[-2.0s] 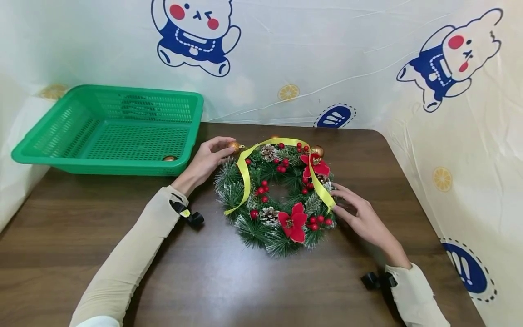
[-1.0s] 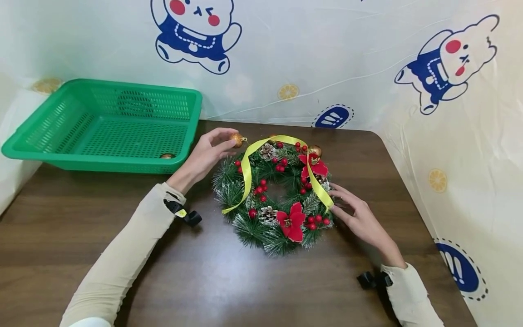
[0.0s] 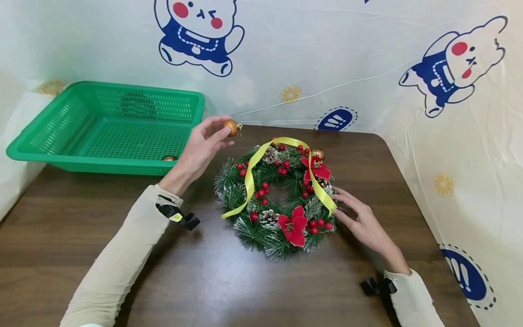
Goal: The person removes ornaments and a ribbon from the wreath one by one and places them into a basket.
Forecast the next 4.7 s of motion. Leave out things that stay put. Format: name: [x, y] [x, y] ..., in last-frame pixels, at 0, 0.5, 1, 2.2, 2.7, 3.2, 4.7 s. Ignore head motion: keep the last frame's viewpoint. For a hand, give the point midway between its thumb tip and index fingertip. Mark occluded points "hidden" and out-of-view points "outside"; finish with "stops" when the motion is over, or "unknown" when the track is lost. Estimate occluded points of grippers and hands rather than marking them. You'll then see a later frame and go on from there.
small gold ball ornament: [230, 128] [217, 115] [200, 106] [168, 130] [166, 136] [176, 129] [176, 129]
left hand: [223, 124] [206, 111] [179, 101] [157, 130] [161, 135] [162, 136] [202, 133]

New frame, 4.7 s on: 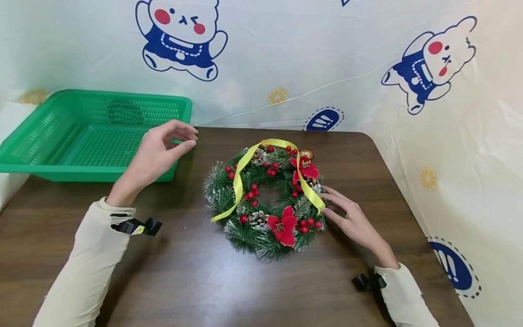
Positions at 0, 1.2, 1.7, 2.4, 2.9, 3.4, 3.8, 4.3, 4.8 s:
small gold ball ornament: hidden hidden [253, 146] [246, 151] [245, 150] [243, 149] [240, 146] stops
left hand: [188, 137] [223, 144] [229, 143] [234, 150] [236, 150] [237, 147] [233, 145] stops

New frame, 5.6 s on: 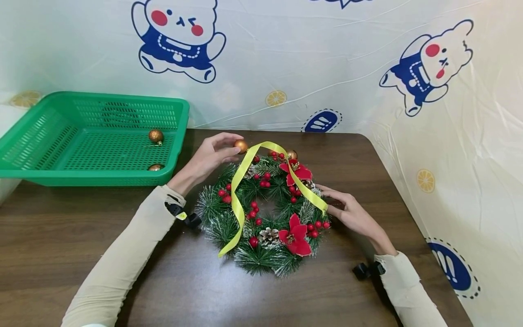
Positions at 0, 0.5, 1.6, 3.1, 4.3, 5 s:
small gold ball ornament: [240, 145] [237, 142] [223, 137] [190, 123] [145, 127] [137, 137]
left hand: [234, 144] [230, 141] [216, 136] [181, 118] [138, 119] [133, 129]

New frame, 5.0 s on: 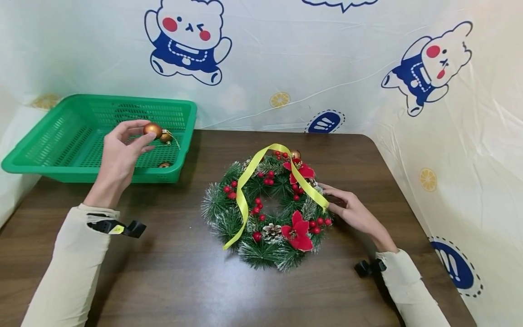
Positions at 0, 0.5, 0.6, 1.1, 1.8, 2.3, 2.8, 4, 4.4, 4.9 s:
small gold ball ornament: [153, 131] [157, 132] [158, 133] [160, 134] [179, 137] stops
left hand: [145, 128] [147, 132] [148, 133] [149, 134] [150, 134] [150, 133] [150, 131] [185, 131] [210, 137] [226, 149]

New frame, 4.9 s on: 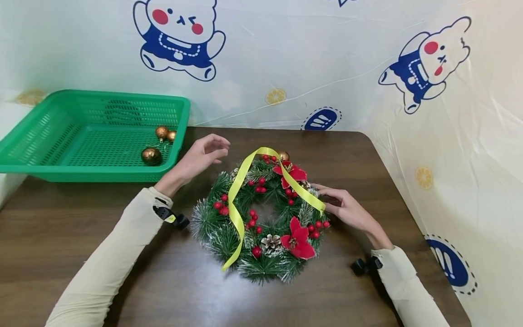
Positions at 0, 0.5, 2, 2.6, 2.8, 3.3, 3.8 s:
small gold ball ornament: hidden hidden [247, 168] [247, 167] [245, 164] [238, 155] [239, 156]
green Christmas wreath: [260, 216] [259, 230] [257, 237] stops
left hand: [220, 148] [228, 159] [237, 163] [236, 164] [235, 161] [231, 155] [232, 155]

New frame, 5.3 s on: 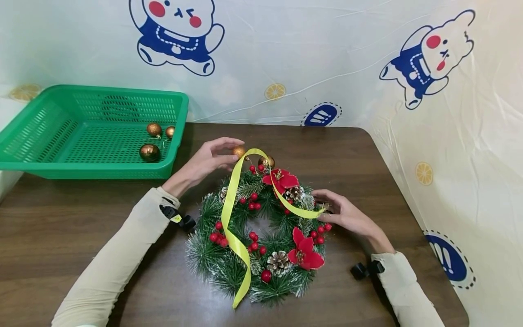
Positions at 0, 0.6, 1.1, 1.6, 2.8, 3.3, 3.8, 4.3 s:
small gold ball ornament: [239, 152] [237, 153] [236, 154] [235, 152] [230, 148] [224, 143] [207, 130] [156, 125]
left hand: [233, 151] [233, 153] [231, 152] [228, 149] [223, 146] [217, 140] [199, 126] [148, 122]

